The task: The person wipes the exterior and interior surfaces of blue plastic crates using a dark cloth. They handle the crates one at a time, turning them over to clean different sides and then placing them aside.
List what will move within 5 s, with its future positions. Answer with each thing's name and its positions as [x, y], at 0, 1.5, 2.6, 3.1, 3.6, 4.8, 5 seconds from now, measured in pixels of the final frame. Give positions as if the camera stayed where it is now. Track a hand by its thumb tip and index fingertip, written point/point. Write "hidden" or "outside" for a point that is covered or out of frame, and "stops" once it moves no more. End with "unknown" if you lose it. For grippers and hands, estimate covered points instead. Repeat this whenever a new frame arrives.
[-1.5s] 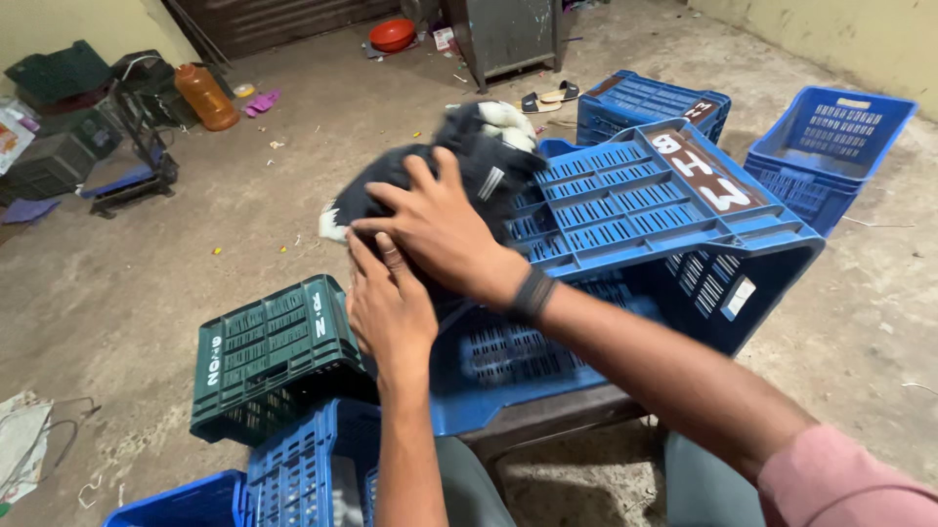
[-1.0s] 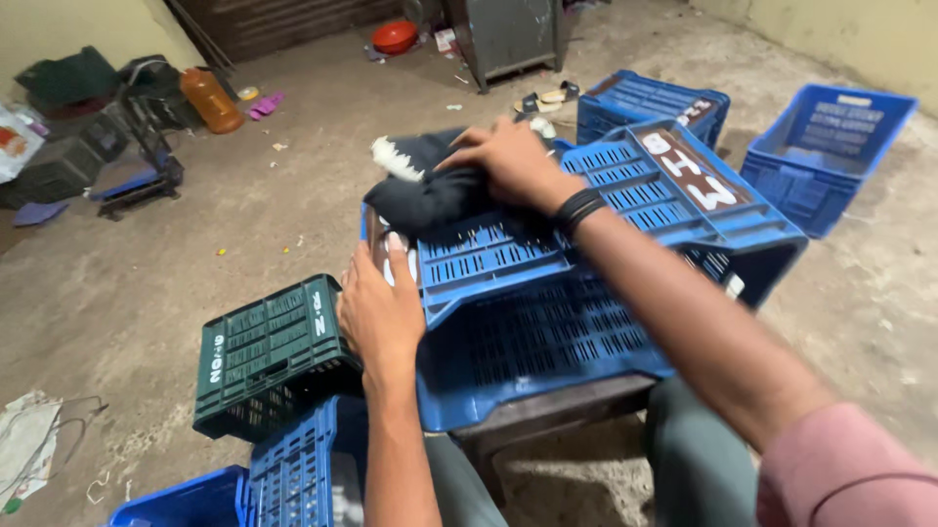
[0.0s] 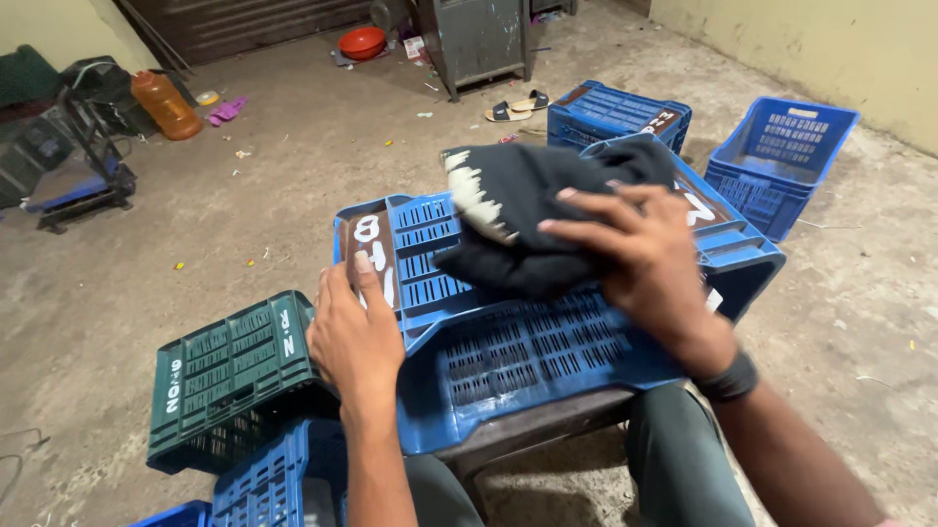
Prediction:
dark cloth with white patches: [554, 214] [585, 184] [560, 192] [421, 230] [461, 257] [565, 175] [415, 213]
blue plastic crate marked MHB: [542, 290] [595, 324] [595, 324] [595, 324] [628, 347] [511, 329] [505, 328]
left hand: [360, 261]/[352, 270] outside/[550, 519] outside [468, 522]/[451, 526] [480, 491]/[470, 481] [315, 268]/[330, 262] [331, 274]/[321, 254]
right hand: [614, 260]/[555, 225] [578, 229]/[537, 189] [572, 227]/[530, 184] [407, 252]/[359, 232] [483, 274]/[426, 253] [550, 170]/[528, 130] [404, 244]/[367, 197]

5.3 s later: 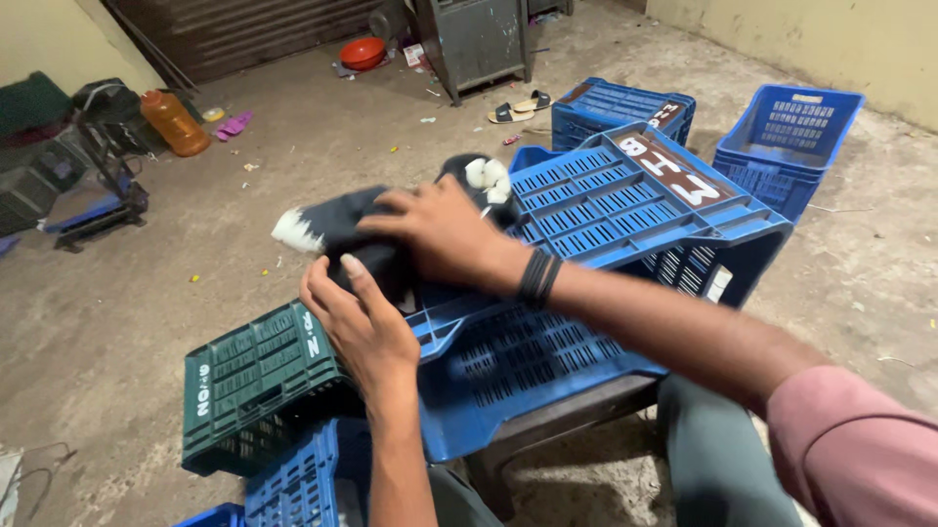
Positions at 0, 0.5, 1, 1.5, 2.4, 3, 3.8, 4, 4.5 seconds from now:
dark cloth with white patches: [399, 225] [630, 180] [636, 142] [658, 176] [425, 222] [627, 195] [461, 259] [440, 235] [443, 246]
blue plastic crate marked MHB: [557, 281] [556, 278] [566, 277] [545, 278] [576, 292] [555, 265] [531, 265] [499, 274] [540, 312]
left hand: [349, 260]/[321, 257] [385, 259]/[358, 262] [399, 256]/[364, 254] [396, 250]/[367, 254] [350, 257]/[314, 248] [330, 251]/[331, 257] [303, 274]/[320, 250] [315, 267]/[312, 248] [316, 268]/[327, 254]
right hand: [416, 252]/[366, 224] [681, 192]/[631, 151] [681, 139]/[645, 95] [714, 195]/[672, 146] [401, 247]/[366, 227] [688, 234]/[632, 183] [464, 301]/[405, 265] [419, 249]/[382, 220] [478, 261]/[420, 250]

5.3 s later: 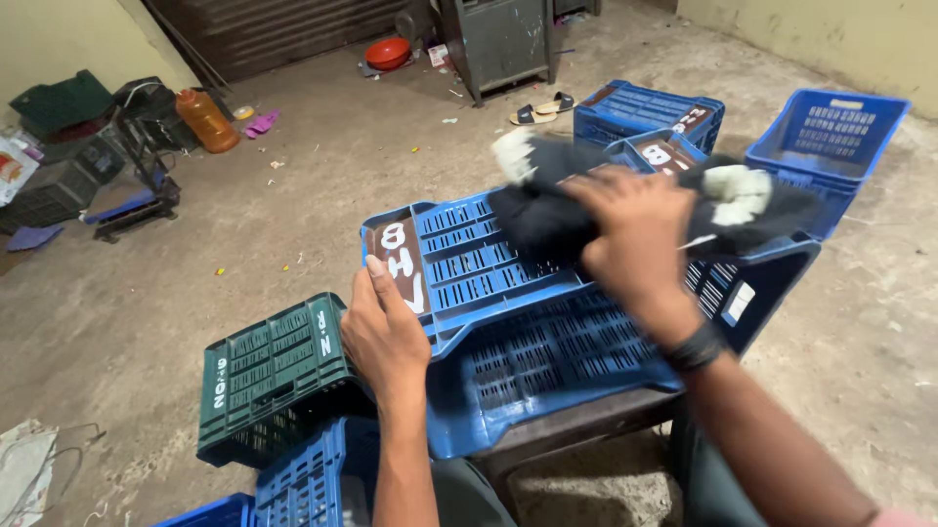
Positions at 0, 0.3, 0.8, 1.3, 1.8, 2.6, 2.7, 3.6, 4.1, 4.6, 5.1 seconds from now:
dark cloth with white patches: [623, 202] [513, 235] [562, 208] [471, 272] [431, 220] [664, 181] [660, 183] [710, 165] [519, 174] [441, 246] [461, 272]
blue plastic crate marked MHB: [575, 290] [574, 292] [552, 293] [578, 299] [576, 297] [584, 299] [586, 295] [566, 297] [561, 290] [571, 291] [569, 299]
left hand: [375, 262]/[395, 283] [371, 261]/[389, 274] [373, 261]/[385, 268] [335, 270]/[349, 262] [329, 287]/[322, 268] [333, 273]/[342, 265] [342, 270]/[358, 270] [402, 259]/[386, 273] [402, 255]/[370, 254] [336, 277]/[308, 254] [348, 279]/[338, 257]
right hand: [606, 234]/[570, 185] [545, 284]/[490, 245] [563, 236]/[526, 189] [520, 307]/[448, 283] [415, 206]/[382, 203] [715, 195]/[670, 162] [682, 216]/[640, 178] [737, 170]/[725, 126] [480, 202]/[463, 162] [474, 287]/[409, 267] [499, 299]/[435, 268]

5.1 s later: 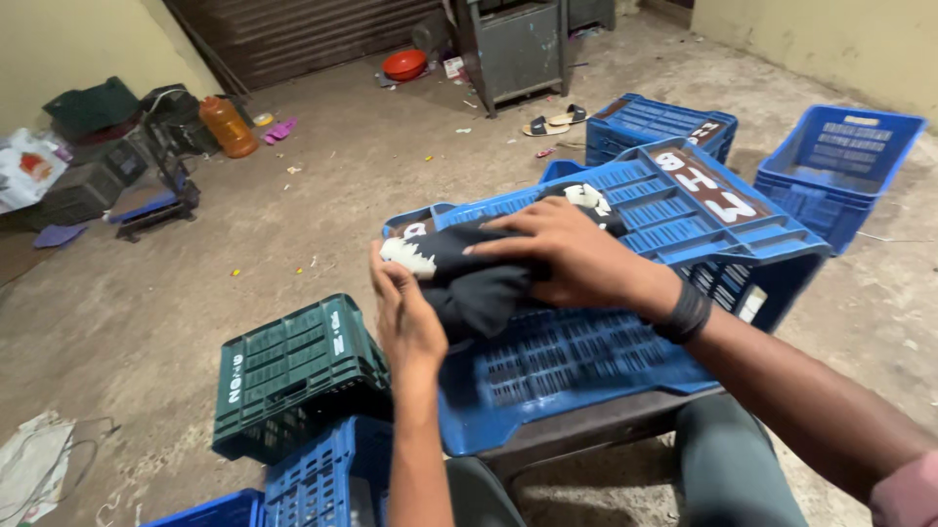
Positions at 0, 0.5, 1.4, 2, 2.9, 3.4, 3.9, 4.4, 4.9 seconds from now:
dark cloth with white patches: [491, 263] [459, 201] [474, 210] [694, 196] [533, 198] [652, 162] [556, 246] [929, 271] [798, 381]
blue plastic crate marked MHB: [594, 293] [607, 285] [620, 296] [602, 301] [605, 298] [588, 303] [604, 304] [594, 301] [575, 298]
left hand: [383, 269]/[370, 249] [405, 264]/[377, 251] [405, 274]/[366, 259] [387, 271]/[357, 260] [433, 248]/[424, 236] [434, 248]/[433, 241] [411, 256]/[419, 232] [327, 360]/[332, 325] [433, 402]/[443, 397]
right hand: [527, 290]/[467, 258] [428, 215]/[403, 207] [432, 218]/[432, 218] [718, 207]/[676, 174] [532, 187]/[497, 171] [652, 164]/[623, 130] [592, 292]/[537, 266] outside [788, 328]/[777, 313]

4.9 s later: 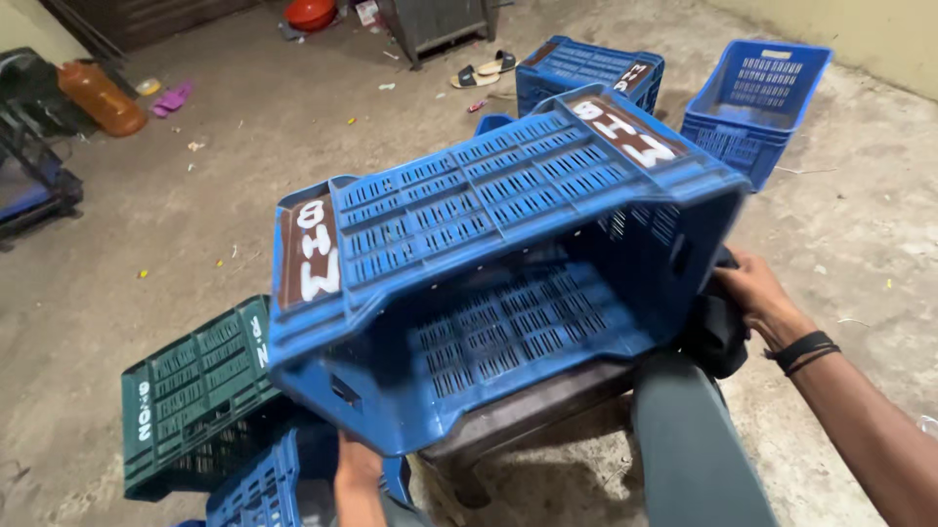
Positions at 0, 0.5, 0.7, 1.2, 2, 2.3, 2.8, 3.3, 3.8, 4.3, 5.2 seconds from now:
dark cloth with white patches: [715, 322] [736, 152] [693, 155] [701, 70] [628, 103] [654, 146] [652, 125] [667, 147] [682, 169] [479, 218] [507, 215]
blue plastic crate marked MHB: [501, 266] [502, 261] [494, 292] [488, 268] [484, 266] [479, 261] [491, 267] [494, 261] [498, 279] [501, 255] [500, 273]
left hand: [362, 398]/[375, 389] [160, 308]/[257, 287] [240, 323]/[295, 292] [238, 269]/[271, 274] [556, 277]/[499, 211] [558, 273]/[499, 212] [561, 281]/[505, 214] [563, 283]/[505, 219] [415, 237]/[391, 204] [248, 260]/[290, 239] [210, 278]/[267, 244]
right hand: [705, 272]/[694, 259] [712, 133]/[699, 133] [680, 142]/[676, 153] [750, 65]/[748, 11] [611, 106]/[578, 79] [684, 148]/[626, 127] [647, 116]/[606, 89] [696, 146]/[655, 125] [707, 190]/[676, 115] [435, 258]/[390, 214] [515, 247]/[467, 192]

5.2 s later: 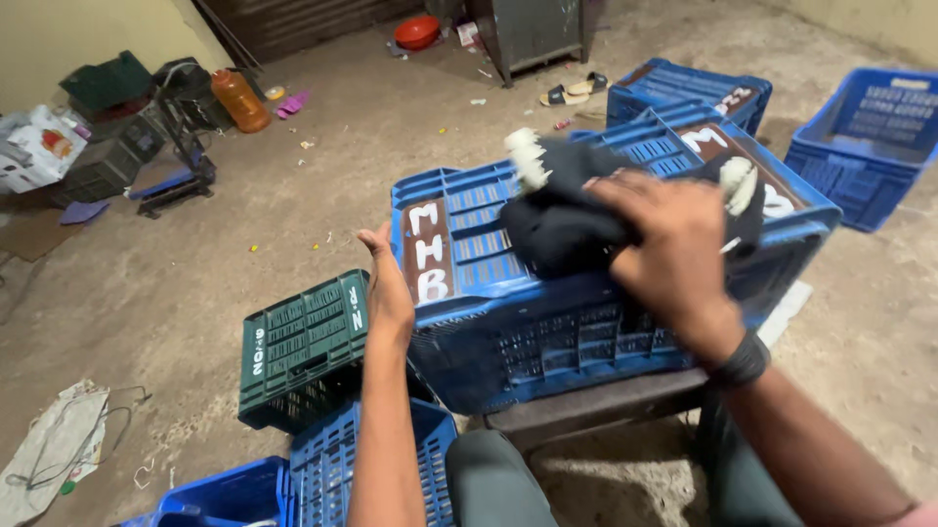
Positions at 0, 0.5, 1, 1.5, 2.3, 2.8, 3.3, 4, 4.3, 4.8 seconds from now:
dark cloth with white patches: [616, 208] [481, 187] [479, 220] [587, 244] [489, 207] [709, 156] [476, 175] [726, 162] [749, 178] [594, 157]
blue plastic crate marked MHB: [594, 266] [599, 256] [598, 257] [596, 259] [582, 272] [585, 273] [593, 256] [568, 266] [575, 266] [581, 269]
left hand: [359, 235]/[395, 219] [383, 228]/[373, 211] [360, 234]/[357, 219] [376, 228]/[348, 210] [411, 200]/[395, 187] [454, 186]/[460, 186] [467, 183]/[403, 194] [561, 293]/[520, 191] [562, 296]/[528, 188] [477, 186]/[431, 167]
right hand: [618, 238]/[583, 184] [437, 201]/[418, 194] [467, 239]/[422, 242] [643, 265]/[571, 238] [485, 222]/[442, 189] [708, 137]/[690, 96] [433, 193]/[409, 171] [770, 198]/[718, 158] [801, 214]/[753, 165] [530, 160]/[527, 135]

